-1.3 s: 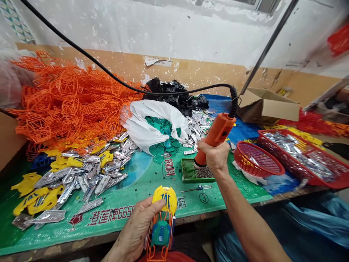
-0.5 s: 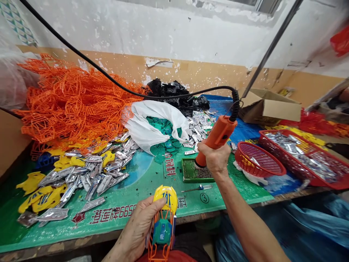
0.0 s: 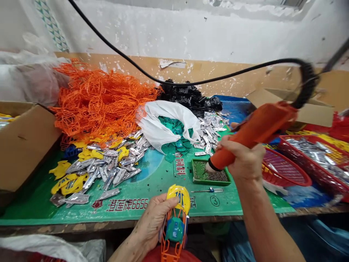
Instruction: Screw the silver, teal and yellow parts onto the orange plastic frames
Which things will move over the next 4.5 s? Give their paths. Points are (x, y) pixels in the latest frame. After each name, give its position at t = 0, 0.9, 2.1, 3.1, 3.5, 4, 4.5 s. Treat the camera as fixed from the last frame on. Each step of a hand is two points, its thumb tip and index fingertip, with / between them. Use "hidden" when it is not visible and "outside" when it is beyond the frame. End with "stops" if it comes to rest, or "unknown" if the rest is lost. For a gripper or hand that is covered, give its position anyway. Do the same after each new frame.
orange electric screwdriver: (248, 137) (240, 156) (238, 164) (252, 141) (239, 141) (236, 145) (236, 145)
right hand: (222, 140)/(227, 134) (199, 167)/(208, 141) (194, 175)/(205, 148) (218, 147)/(231, 133) (216, 146)/(222, 145) (215, 147)/(221, 146) (215, 148)/(221, 148)

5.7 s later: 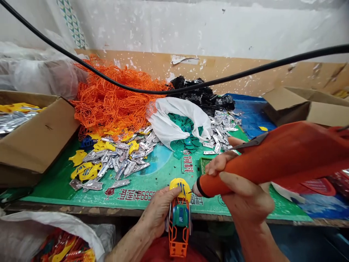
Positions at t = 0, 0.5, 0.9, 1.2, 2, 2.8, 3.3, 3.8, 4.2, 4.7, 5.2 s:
orange electric screwdriver: (267, 160) (254, 162) (254, 165) (258, 169) (291, 146) (252, 145) (251, 147) (252, 147) (268, 143) (273, 158) (264, 157)
orange toy frame with yellow, teal and silver parts: (180, 217) (180, 217) (181, 216) (181, 217) (175, 214) (177, 213) (180, 213) (181, 214) (185, 214) (188, 218) (187, 218)
left hand: (185, 187)/(184, 193) (185, 187)/(185, 192) (185, 187)/(185, 192) (185, 187)/(185, 191) (180, 187)/(180, 192) (181, 187)/(181, 193) (180, 187)/(184, 192) (182, 192)/(186, 194) (185, 190)/(188, 192) stops
right hand: (222, 172)/(233, 147) (212, 173)/(222, 148) (211, 174)/(222, 150) (208, 175)/(222, 150) (237, 150)/(253, 133) (225, 147)/(234, 145) (225, 147)/(234, 145) (224, 147)/(234, 144) (236, 144)/(249, 139) (222, 170)/(236, 143) (217, 170)/(229, 145)

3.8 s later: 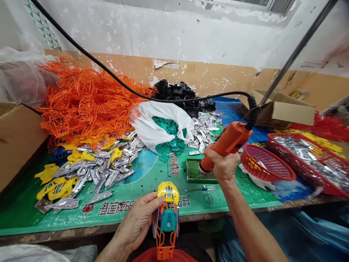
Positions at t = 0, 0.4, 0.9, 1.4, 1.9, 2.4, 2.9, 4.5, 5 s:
orange electric screwdriver: (226, 146) (238, 141) (237, 155) (232, 155) (230, 160) (232, 163) (227, 170) (221, 118) (221, 118)
orange toy frame with yellow, teal and silver parts: (167, 220) (171, 220) (174, 223) (173, 223) (173, 226) (174, 228) (171, 229) (114, 234) outside
left hand: (167, 197)/(172, 199) (170, 195)/(174, 196) (172, 196)/(176, 195) (172, 197)/(176, 196) (171, 198)/(173, 201) (173, 199)/(176, 202) (171, 199)/(176, 202) (130, 207)/(124, 209) (119, 237)/(117, 228)
right hand: (205, 148)/(214, 144) (214, 144)/(224, 138) (198, 171)/(209, 144) (194, 171)/(203, 146) (192, 178)/(201, 154) (193, 181)/(202, 154) (185, 184)/(195, 158) unknown

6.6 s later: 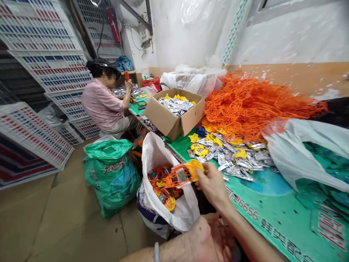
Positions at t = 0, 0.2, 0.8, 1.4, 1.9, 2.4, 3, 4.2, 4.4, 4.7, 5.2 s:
orange toy frame with yellow, teal and silver parts: (183, 175) (161, 178) stops
orange plastic lattice frame: hidden hidden hidden hidden hidden (294, 182) (301, 219) (295, 220) (295, 220) (295, 219) (298, 221)
teal plastic cover piece: hidden hidden hidden hidden hidden outside (320, 244) (311, 240) (311, 239) (309, 237) (313, 241)
right hand: (196, 168)/(196, 168) (179, 172)/(180, 167) (282, 200)/(275, 201) (334, 203)/(336, 203) (324, 190)/(333, 190) (330, 214)/(330, 213) (299, 236)/(320, 241) (299, 231)/(309, 238) (295, 236)/(309, 226) (297, 235)/(311, 225) (301, 239)/(316, 236)

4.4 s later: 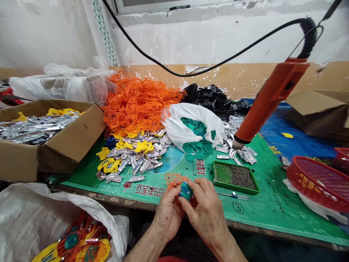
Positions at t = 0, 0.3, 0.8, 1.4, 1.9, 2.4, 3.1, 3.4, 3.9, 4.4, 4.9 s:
orange electric screwdriver: (267, 102) (267, 102) (267, 102) (267, 102) (267, 102) (267, 102) (267, 102) (274, 106) (266, 135) (256, 138) (256, 138)
orange plastic lattice frame: (178, 184) (178, 183) (179, 184) (178, 184) (178, 184) (178, 187) (190, 200) (190, 198) (194, 198) stops
teal plastic cover piece: (186, 191) (185, 190) (186, 192) (186, 190) (186, 191) (184, 192) (193, 199) (191, 195) (195, 195) stops
left hand: (182, 186)/(184, 182) (181, 185)/(184, 182) (181, 185)/(184, 181) (181, 185)/(183, 183) (180, 185)/(183, 184) (188, 193)/(186, 183) (198, 198)/(191, 190) (195, 196)/(190, 187) (201, 195)/(195, 187) stops
right hand: (181, 195)/(184, 182) (182, 194)/(185, 181) (183, 195)/(187, 186) (182, 194)/(186, 182) (185, 195)/(187, 187) (186, 196)/(186, 187) (266, 122)/(319, 102) (236, 115)/(245, 107) (236, 140)/(245, 136) (232, 144)/(240, 138) (233, 144)/(240, 140)

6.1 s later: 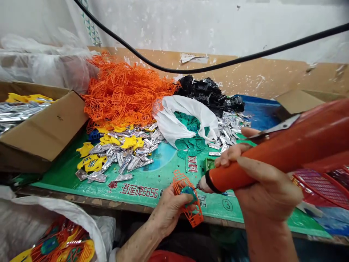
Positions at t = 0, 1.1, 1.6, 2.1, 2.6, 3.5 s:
orange electric screwdriver: (278, 151) (263, 162) (270, 183) (307, 160) (269, 141) (265, 142)
right hand: (243, 156)/(251, 133) (224, 168)/(236, 148) (213, 179)/(228, 155) (244, 162)/(261, 135) (236, 142)/(245, 141) (234, 142)/(242, 143)

